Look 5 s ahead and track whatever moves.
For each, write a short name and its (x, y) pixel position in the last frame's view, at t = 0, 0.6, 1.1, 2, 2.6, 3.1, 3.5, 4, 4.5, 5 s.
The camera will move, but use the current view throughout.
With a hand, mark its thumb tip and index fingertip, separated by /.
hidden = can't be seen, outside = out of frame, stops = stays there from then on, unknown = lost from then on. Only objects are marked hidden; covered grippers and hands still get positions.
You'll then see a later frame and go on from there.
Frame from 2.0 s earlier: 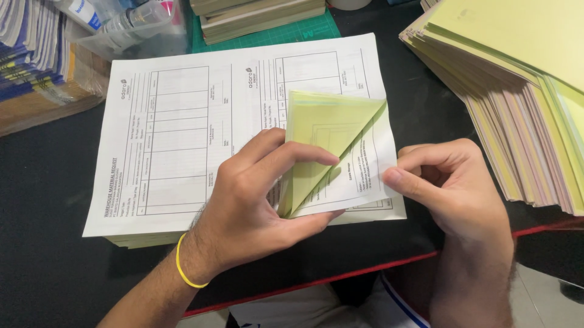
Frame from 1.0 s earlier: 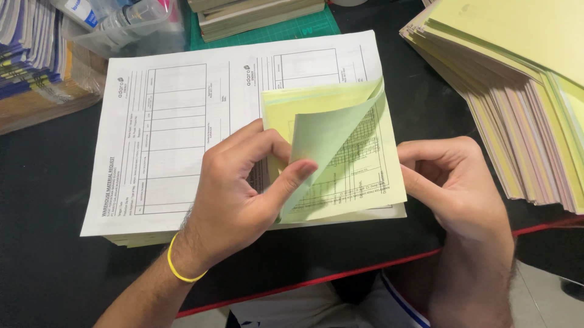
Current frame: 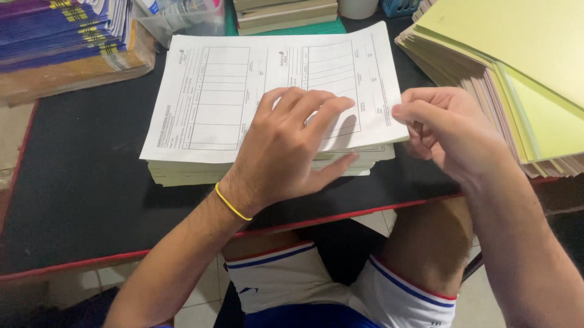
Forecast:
bundle of white and yellow-green forms: (276, 91) (332, 171) (327, 175) (323, 165) (325, 181) (327, 287) (327, 272) (361, 240) (363, 143) (335, 136)
left hand: (349, 146)/(349, 108) (397, 299)/(353, 214) (192, 213)/(180, 212) (195, 196)/(169, 167) (211, 200)/(186, 174) (211, 286)/(217, 282) (222, 267)/(231, 267) (262, 253)/(266, 240) (212, 215)/(175, 205) (219, 196)/(204, 174)
right hand: (392, 113)/(404, 129) (425, 171)/(412, 163) (439, 159)/(437, 145) (465, 161)/(451, 132) (435, 180)/(431, 162) (453, 226)/(420, 209) (432, 234)/(415, 225) (474, 244)/(458, 220) (487, 181)/(482, 211) (445, 169)/(458, 153)

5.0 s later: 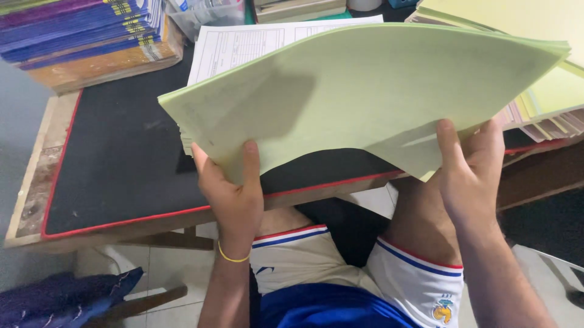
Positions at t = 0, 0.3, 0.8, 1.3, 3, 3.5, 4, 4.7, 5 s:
bundle of white and yellow-green forms: (347, 91) (334, 108) (571, 24) (542, 27) (535, 39) (569, 21) (568, 32) (566, 22) (566, 22)
left hand: (248, 142)/(234, 128) (248, 125)/(229, 105) unknown
right hand: (447, 123)/(459, 108) (465, 122)/(467, 116) outside outside outside outside outside outside (580, 39)/(574, 38)

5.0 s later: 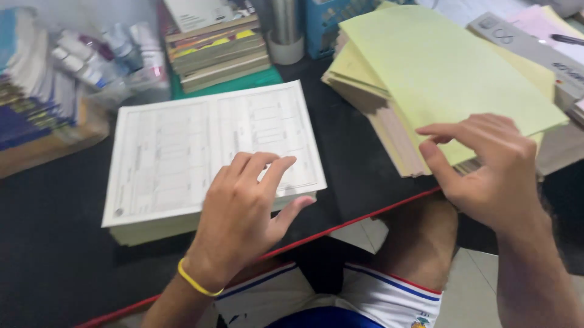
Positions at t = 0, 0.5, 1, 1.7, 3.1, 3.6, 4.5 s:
left hand: (311, 199)/(292, 163) (293, 212)/(260, 197) (302, 206)/(276, 171) (277, 171)/(265, 162) (268, 160)/(257, 150) (266, 157)/(257, 149) (266, 164)/(272, 152)
right hand: (422, 138)/(419, 135) (308, 190)/(308, 156) (308, 159)/(308, 128) (310, 145)/(305, 118) (308, 133)/(299, 114) (304, 145)/(306, 138) (310, 153)/(313, 142)

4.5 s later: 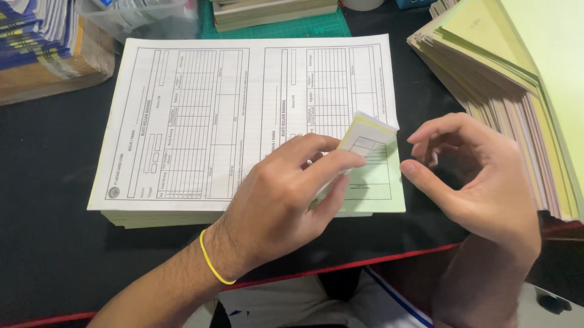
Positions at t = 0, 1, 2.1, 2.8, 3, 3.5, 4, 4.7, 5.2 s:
left hand: (338, 175)/(356, 162) (355, 195)/(355, 151) (348, 179)/(354, 151) (334, 164)/(341, 124) (339, 182)/(329, 166) (339, 163)/(345, 147) (371, 208)/(346, 151) (340, 160)/(338, 126) (352, 170)/(336, 173)
right hand: (401, 163)/(410, 147) (479, 179)/(450, 135) (414, 191)/(389, 123) (400, 184)/(402, 105) (405, 180)/(402, 106) (401, 180)/(404, 106) (399, 174)/(405, 103) (392, 172)/(408, 112) (394, 171)/(402, 112)

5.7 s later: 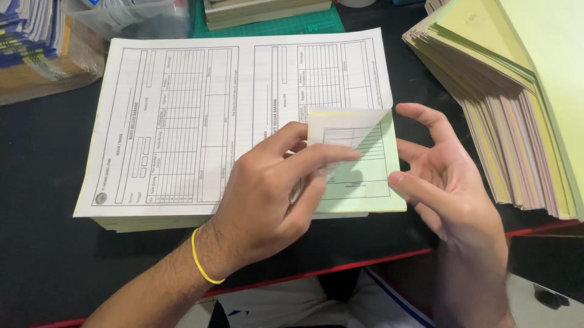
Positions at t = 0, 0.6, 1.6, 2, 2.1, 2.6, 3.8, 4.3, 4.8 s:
left hand: (322, 164)/(353, 142) (370, 202)/(335, 137) (322, 176)/(309, 95) (295, 198)/(345, 112) (297, 197)/(345, 111) (308, 179)/(349, 124) (352, 192)/(349, 125) (309, 202)/(344, 126) (364, 198)/(367, 150)
right hand: (392, 176)/(396, 110) (405, 177)/(393, 101) (402, 183)/(401, 94) (403, 183)/(402, 96) (403, 182)/(403, 96) (399, 179)/(398, 96) (406, 183)/(405, 96) (403, 185)/(404, 97) (403, 191)/(410, 102)

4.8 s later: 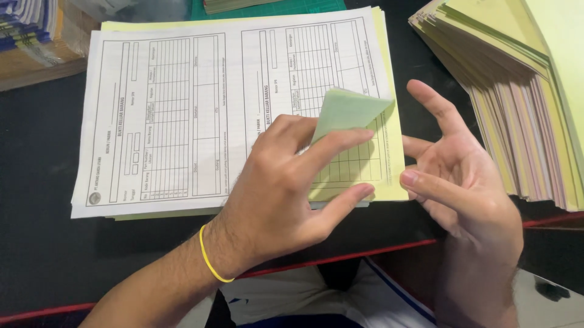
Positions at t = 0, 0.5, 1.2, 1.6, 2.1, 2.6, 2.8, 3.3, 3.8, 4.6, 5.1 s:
left hand: (365, 185)/(366, 135) (310, 152)/(375, 113) (316, 181)/(338, 127) (336, 155)/(285, 166) (362, 190)/(358, 125) (345, 180)/(352, 117) (299, 191)/(348, 107) (321, 185)/(350, 112) (309, 131)/(322, 80) (346, 164)/(335, 164) (326, 134)/(317, 106)
right hand: (405, 176)/(408, 82) (403, 179)/(410, 86) (402, 182)/(411, 87) (401, 180)/(410, 86) (395, 179)/(416, 88) (404, 180)/(415, 89) (404, 180)/(415, 89) (402, 178)/(416, 92) (400, 183)/(411, 99) (402, 173)/(385, 162) (395, 179)/(389, 144)

